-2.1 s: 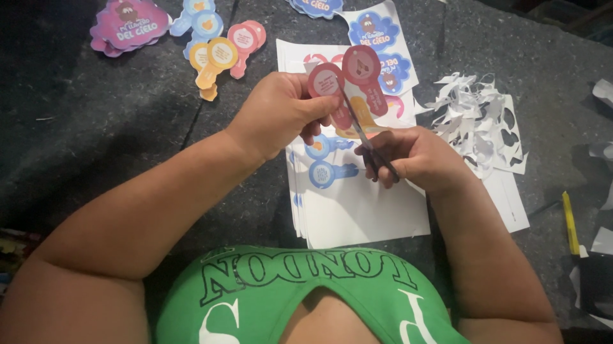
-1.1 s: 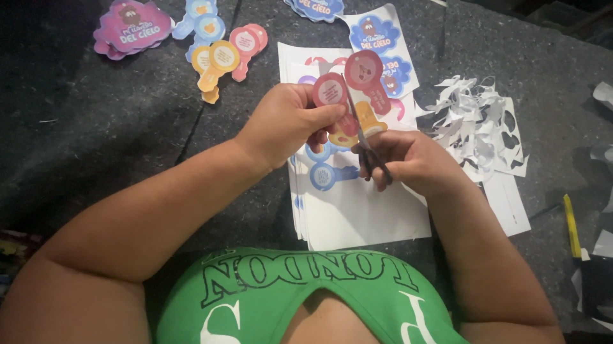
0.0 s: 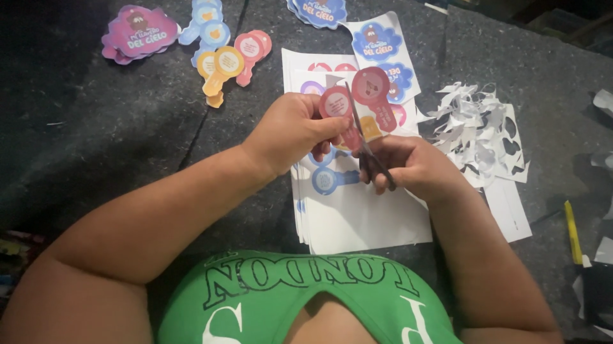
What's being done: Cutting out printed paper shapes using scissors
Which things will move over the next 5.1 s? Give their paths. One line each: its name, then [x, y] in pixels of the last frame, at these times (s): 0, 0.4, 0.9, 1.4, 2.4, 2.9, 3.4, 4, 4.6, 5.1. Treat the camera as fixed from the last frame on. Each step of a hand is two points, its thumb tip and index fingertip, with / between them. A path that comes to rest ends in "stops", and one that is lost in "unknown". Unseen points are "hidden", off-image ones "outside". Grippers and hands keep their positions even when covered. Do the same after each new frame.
yellow paper key pair cutout: [366, 129] [367, 132] [369, 131] [370, 131] [387, 122] [384, 129] [381, 130] [392, 121] [388, 125] [393, 119]
right hand: [372, 185]/[359, 160] [376, 187]/[362, 163] [373, 185]/[356, 159] [372, 184]/[354, 160] [368, 179]/[357, 157] [387, 181]/[359, 163] [381, 184]/[359, 166] [376, 180]/[356, 156] [383, 180]/[359, 162] [373, 182]/[354, 154]

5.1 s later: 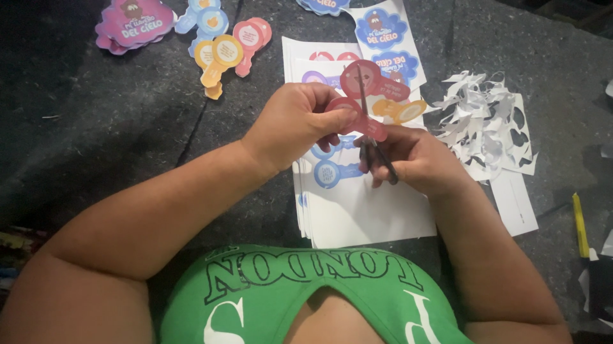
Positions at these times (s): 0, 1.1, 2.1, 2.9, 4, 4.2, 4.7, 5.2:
black-handled scissors: [367, 134] [370, 138] [371, 137] [368, 142] [373, 136] [372, 136] [367, 142] [378, 125]
red paper key pair cutout: [365, 98] [365, 105] [364, 110] [360, 119] [371, 113] [368, 115] [362, 124] [381, 104]
yellow paper key pair cutout: [397, 111] [390, 121] [379, 125] [385, 130] [412, 95] [410, 101] [391, 128] [389, 117]
left hand: [354, 117]/[350, 119] [343, 120]/[346, 116] [344, 122]/[346, 119] [354, 105]/[356, 74] [353, 110]/[346, 103] [359, 111]/[346, 99] [355, 112]/[344, 84] [366, 120]/[355, 113]
right hand: [376, 176]/[357, 147] [387, 180]/[373, 157] [381, 180]/[369, 155] [388, 180]/[369, 163] [396, 177]/[362, 156] [393, 177]/[360, 152] [386, 184]/[364, 166] [381, 170]/[362, 140]

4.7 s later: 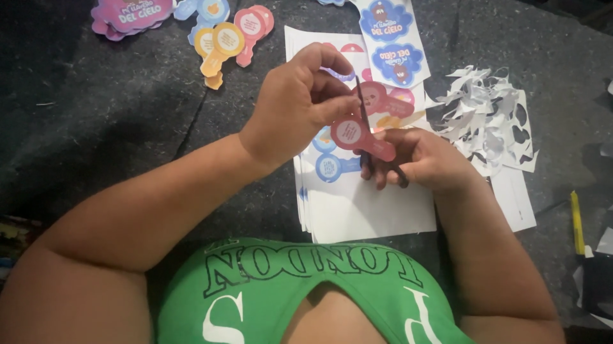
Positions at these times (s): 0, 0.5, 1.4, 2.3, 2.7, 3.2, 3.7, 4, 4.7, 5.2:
black-handled scissors: [370, 136] [381, 119] [374, 125] [374, 126] [372, 128] [370, 131] [372, 130] [374, 134] [373, 131] [368, 134]
red paper key pair cutout: [365, 117] [385, 96] [374, 105] [377, 98] [367, 102] [372, 108] [373, 100] [373, 104] [370, 94] [365, 100]
yellow paper key pair cutout: [395, 121] [393, 110] [382, 118] [403, 107] [409, 57] [424, 106] [413, 48] [424, 63] [390, 39] [392, 41]
left hand: [359, 105]/[348, 75] [370, 113]/[358, 106] [359, 106]/[334, 121] [358, 103]/[351, 107] [372, 125]/[371, 122] [353, 99]/[352, 93] [351, 110]/[348, 115] [351, 110]/[344, 119] [354, 109]/[349, 114] [347, 113]/[339, 120]
right hand: [387, 179]/[366, 160] [383, 164]/[364, 134] [379, 170]/[364, 155] [382, 171]/[361, 142] [375, 172]/[358, 142] [378, 177]/[368, 152] [388, 176]/[359, 147] [396, 177]/[362, 157] [385, 171]/[362, 147] [384, 179]/[355, 149]

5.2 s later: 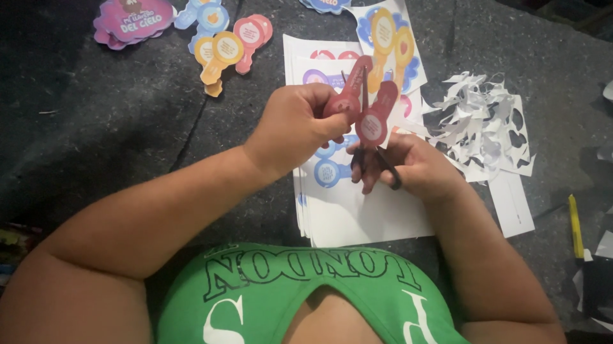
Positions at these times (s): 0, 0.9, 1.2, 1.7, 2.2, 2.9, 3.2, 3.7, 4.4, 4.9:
black-handled scissors: [367, 139] [365, 144] [365, 141] [365, 142] [365, 144] [365, 146] [365, 146] [365, 147] [370, 152] [367, 146]
red paper key pair cutout: [364, 105] [352, 98] [351, 95] [357, 102] [354, 104] [357, 112] [354, 112] [354, 117] [353, 120] [360, 123]
yellow paper key pair cutout: [390, 48] [373, 59] [367, 63] [351, 48] [379, 51] [387, 64] [381, 69] [389, 79] [400, 88] [376, 62]
left hand: [346, 118]/[338, 125] [356, 113]/[349, 120] [355, 104]/[350, 117] [353, 114]/[348, 123] [348, 115]/[349, 115] [350, 119]/[338, 126] [352, 117]/[340, 128] [348, 122]/[343, 118] [348, 122]/[346, 119] [348, 118]/[353, 125]
right hand: [383, 183]/[354, 153] [367, 179]/[352, 156] [370, 178]/[355, 159] [370, 177]/[349, 149] [374, 181]/[354, 156] [374, 181]/[356, 161] [375, 182]/[357, 163] [378, 184]/[360, 161] [387, 188]/[370, 167] [379, 186]/[361, 162]

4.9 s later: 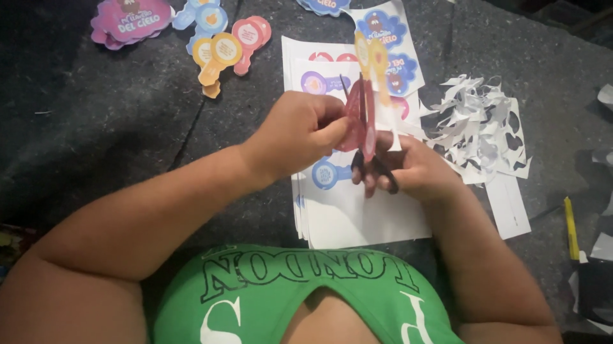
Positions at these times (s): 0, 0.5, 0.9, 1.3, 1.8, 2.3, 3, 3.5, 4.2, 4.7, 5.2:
red paper key pair cutout: [358, 124] [359, 126] [360, 128] [359, 125] [355, 125] [352, 123] [365, 123] [365, 129] stops
yellow paper key pair cutout: [374, 63] [373, 74] [378, 78] [375, 71] [354, 61] [348, 57] [383, 64] [386, 74] [383, 78] [372, 68] [348, 59]
left hand: [346, 119]/[351, 126] [347, 118]/[350, 131] [348, 122]/[348, 137] [349, 119]/[354, 130] [350, 119]/[353, 129] [349, 118]/[350, 125] [342, 110]/[346, 124] [342, 118]/[345, 138] [344, 122]/[345, 143] [350, 121]/[357, 138] [366, 127]/[362, 147]
right hand: [377, 187]/[359, 164] [374, 188]/[357, 173] [378, 187]/[363, 177] [375, 189]/[358, 176] [369, 187]/[351, 165] [366, 185]/[353, 166] [371, 183]/[361, 169] [372, 187]/[359, 180] [373, 188]/[362, 181] [366, 189]/[355, 172] [376, 185]/[357, 166]

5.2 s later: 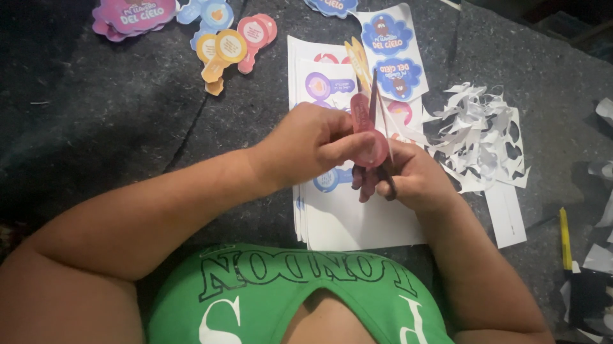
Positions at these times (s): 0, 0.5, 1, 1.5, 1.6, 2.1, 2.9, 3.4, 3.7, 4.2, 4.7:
black-handled scissors: [372, 149] [372, 146] [372, 147] [373, 153] [373, 153] [372, 149] [372, 144] [371, 144] [382, 138] [380, 170] [413, 121]
red paper key pair cutout: [371, 136] [383, 132] [382, 134] [375, 142] [375, 142] [380, 138] [388, 128] [384, 132] [384, 134] [366, 139] [358, 150]
yellow paper key pair cutout: [358, 63] [356, 66] [354, 68] [341, 74] [343, 74] [354, 69] [352, 63] [357, 61] [379, 64] [336, 28] [336, 28]
left hand: [373, 133]/[368, 152] [357, 113]/[354, 121] [356, 119]/[354, 125] [356, 121]/[353, 127] [356, 120]/[354, 127] [355, 120]/[355, 123] [364, 120]/[361, 121] [357, 115]/[356, 119] [356, 119]/[352, 121] [350, 113]/[352, 111] [355, 119]/[346, 121]
right hand: [380, 191]/[361, 170] [385, 193]/[357, 166] [385, 189]/[358, 164] [391, 193]/[363, 175] [389, 194]/[363, 177] [384, 191]/[365, 178] [382, 185]/[368, 174] [381, 187]/[365, 172] [382, 172]/[371, 156] [402, 209]/[365, 188] [405, 152]/[394, 123]

